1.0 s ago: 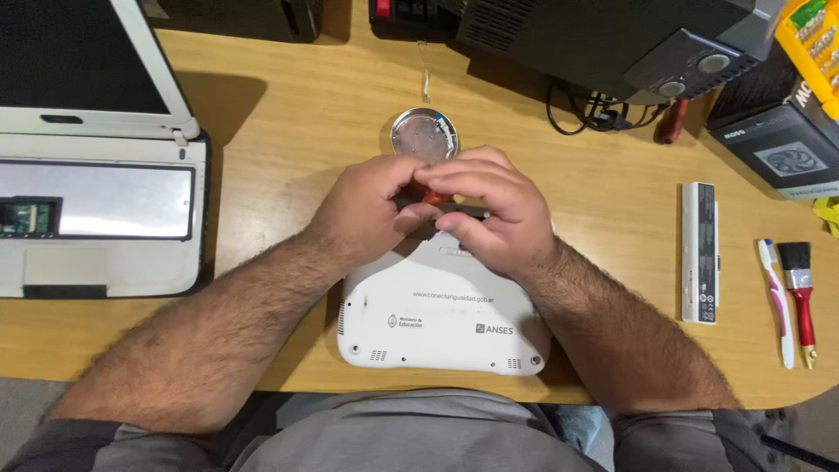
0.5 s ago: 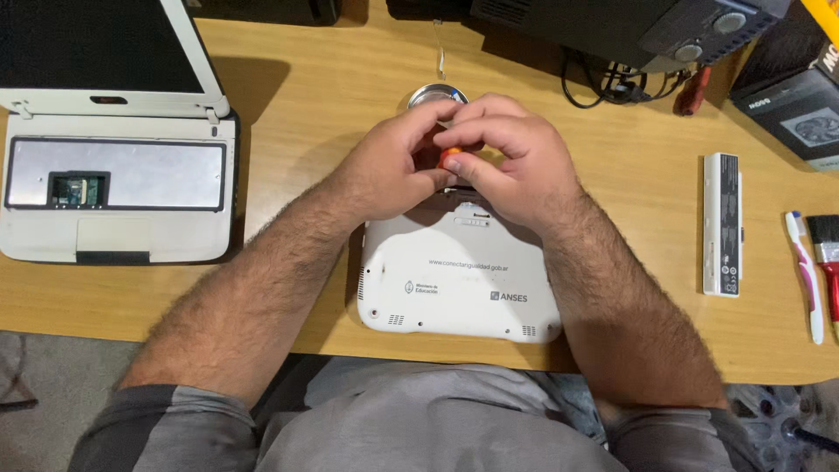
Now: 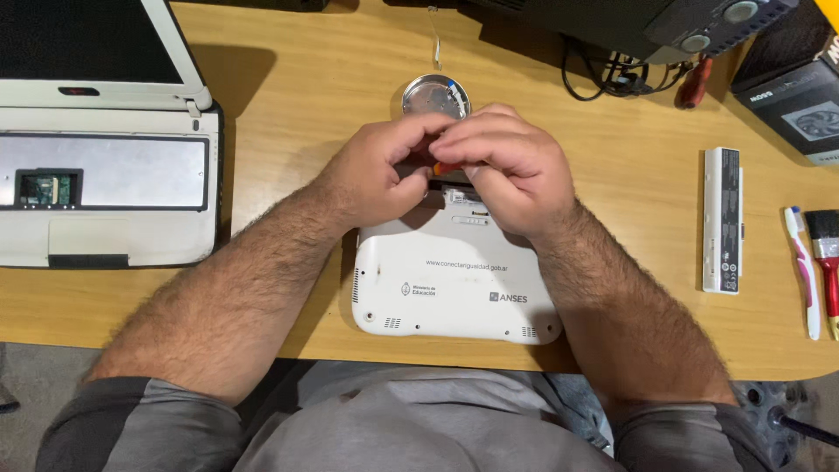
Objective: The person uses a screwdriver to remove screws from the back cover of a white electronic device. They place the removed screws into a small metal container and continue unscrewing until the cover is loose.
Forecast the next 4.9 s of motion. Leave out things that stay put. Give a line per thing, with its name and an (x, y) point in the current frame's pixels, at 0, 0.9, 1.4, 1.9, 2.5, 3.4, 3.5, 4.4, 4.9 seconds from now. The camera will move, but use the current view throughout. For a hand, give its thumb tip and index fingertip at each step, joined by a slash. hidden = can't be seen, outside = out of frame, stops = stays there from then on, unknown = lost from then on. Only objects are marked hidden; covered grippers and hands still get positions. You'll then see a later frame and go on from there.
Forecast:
left hand: (433, 167)/(463, 126) (440, 177)/(454, 125) (448, 175)/(457, 120) (443, 173)/(460, 115) (439, 164)/(460, 111) (401, 145)/(426, 133) (406, 151)/(426, 142) (413, 172)/(426, 162) (431, 182)/(427, 168)
right hand: (462, 157)/(438, 157) (441, 173)/(442, 150) (450, 160)/(435, 142) (451, 158)/(435, 144) (455, 150)/(435, 144) (465, 149)/(443, 124) (459, 152)/(439, 128) (454, 168)/(424, 167) (434, 178)/(418, 154)

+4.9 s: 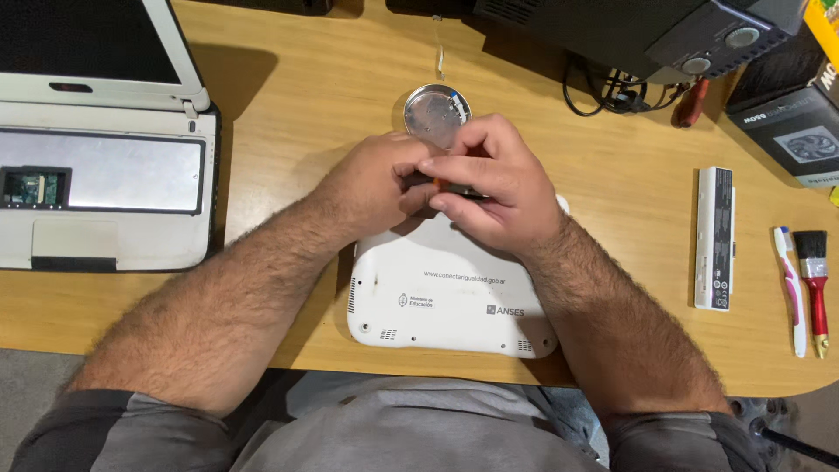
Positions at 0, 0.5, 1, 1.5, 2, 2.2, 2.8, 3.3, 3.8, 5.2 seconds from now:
red and orange screwdriver: (439, 184) (449, 182) (449, 176) (462, 171) (478, 169) (484, 165) (506, 150) (589, 205) (610, 358) (583, 351)
left hand: (431, 192)/(428, 178) (446, 190)/(444, 181) (451, 192)/(449, 171) (435, 173)/(442, 155) (428, 189)/(441, 164) (442, 180)/(446, 172) (399, 131)/(434, 118) (442, 168)/(442, 163) (449, 200)/(451, 192) (560, 372)/(571, 353)
right hand: (438, 190)/(422, 166) (464, 170)/(436, 172) (454, 169)/(437, 161) (440, 175)/(437, 145) (477, 162)/(463, 135) (488, 158)/(479, 132) (518, 143)/(512, 117) (578, 206)/(649, 181) (617, 385)/(649, 365) (607, 383)/(572, 365)

